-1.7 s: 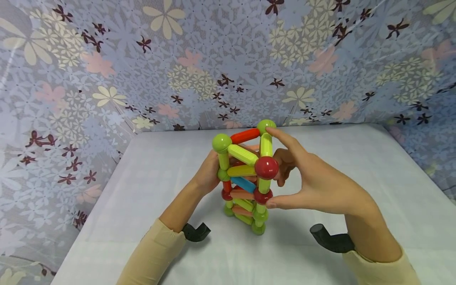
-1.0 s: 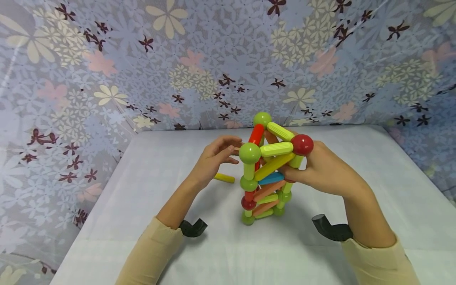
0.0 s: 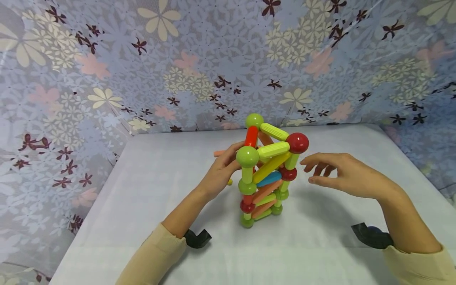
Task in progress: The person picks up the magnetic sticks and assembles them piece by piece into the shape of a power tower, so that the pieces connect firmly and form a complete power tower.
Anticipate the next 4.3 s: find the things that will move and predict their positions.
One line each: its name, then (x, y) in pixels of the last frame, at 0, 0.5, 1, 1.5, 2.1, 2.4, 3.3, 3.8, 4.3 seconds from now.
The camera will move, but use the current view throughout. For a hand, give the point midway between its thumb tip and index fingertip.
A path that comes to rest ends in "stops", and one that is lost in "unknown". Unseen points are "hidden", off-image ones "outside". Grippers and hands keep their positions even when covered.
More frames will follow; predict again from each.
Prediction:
yellow magnetic stick: (229, 182) (229, 182) (225, 177) (240, 100) (261, 96) stops
orange magnetic stick: (221, 154) (221, 154) (221, 154) (221, 154) (221, 154) (221, 154) (227, 161) (228, 162) (221, 133)
left hand: (254, 151) (252, 154) (231, 176) (243, 102) (262, 96) (266, 106) (246, 151) (238, 164) (222, 119)
right hand: (310, 175) (320, 175) (284, 195) (279, 207) stops

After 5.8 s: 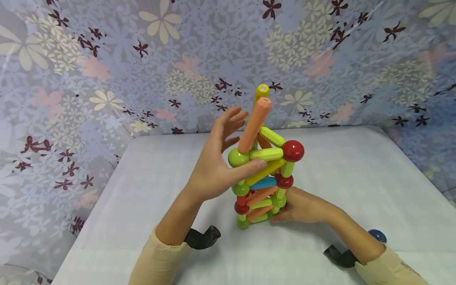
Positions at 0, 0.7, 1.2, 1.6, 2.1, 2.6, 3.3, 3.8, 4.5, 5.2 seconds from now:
magnetic stick-and-ball tower: (262, 179) (253, 177) (254, 178) (254, 179) stops
orange magnetic stick: (254, 126) (254, 126) (254, 126) (254, 126) (254, 126) (254, 126) (254, 126) (254, 126) (254, 126) (243, 132)
orange magnetic stick: hidden hidden hidden (296, 110) (270, 123) stops
dark blue magnetic ball: (377, 237) (377, 237) (377, 237) (377, 237) (377, 237) (377, 237) (367, 228) (315, 105) (254, 88) (252, 89)
left hand: (255, 133) (254, 138) (255, 137) (255, 138) (255, 138) (253, 138) (253, 139) (254, 140) (256, 147) (249, 141)

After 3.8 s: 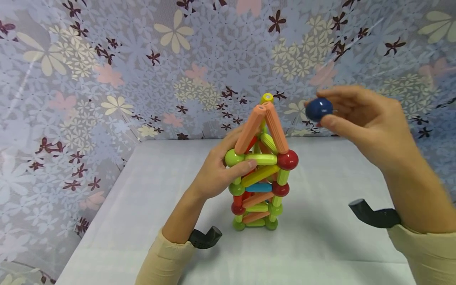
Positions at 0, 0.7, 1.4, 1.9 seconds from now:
dark blue magnetic ball: (318, 110) (260, 92) (258, 93) (264, 91)
right hand: (325, 114) (269, 94) (268, 93) (273, 94)

